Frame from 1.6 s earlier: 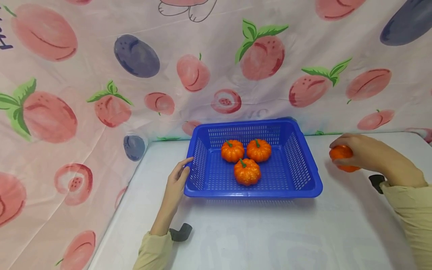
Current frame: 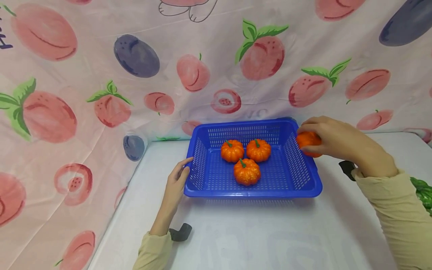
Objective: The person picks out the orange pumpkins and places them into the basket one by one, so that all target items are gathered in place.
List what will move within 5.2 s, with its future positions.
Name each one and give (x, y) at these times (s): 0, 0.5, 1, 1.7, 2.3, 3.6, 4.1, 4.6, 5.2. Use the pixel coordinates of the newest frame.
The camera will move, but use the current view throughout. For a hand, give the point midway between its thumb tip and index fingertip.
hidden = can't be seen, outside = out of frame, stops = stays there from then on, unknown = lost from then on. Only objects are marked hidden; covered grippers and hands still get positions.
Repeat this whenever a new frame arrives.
small orange pumpkin: (311, 143) (296, 143) (285, 146) (277, 154) (273, 158) (274, 170) stops
right hand: (301, 144) (287, 143) (275, 147) (266, 154) (263, 158) (262, 168) (262, 169) (262, 168) (265, 163)

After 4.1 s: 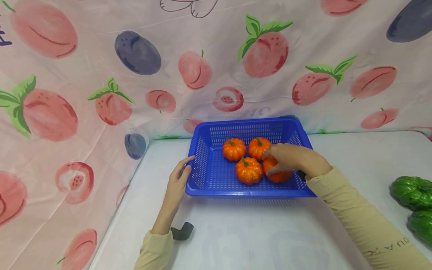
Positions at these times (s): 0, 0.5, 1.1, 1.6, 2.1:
right hand: (264, 168) (265, 167) (268, 161) (274, 157) unknown

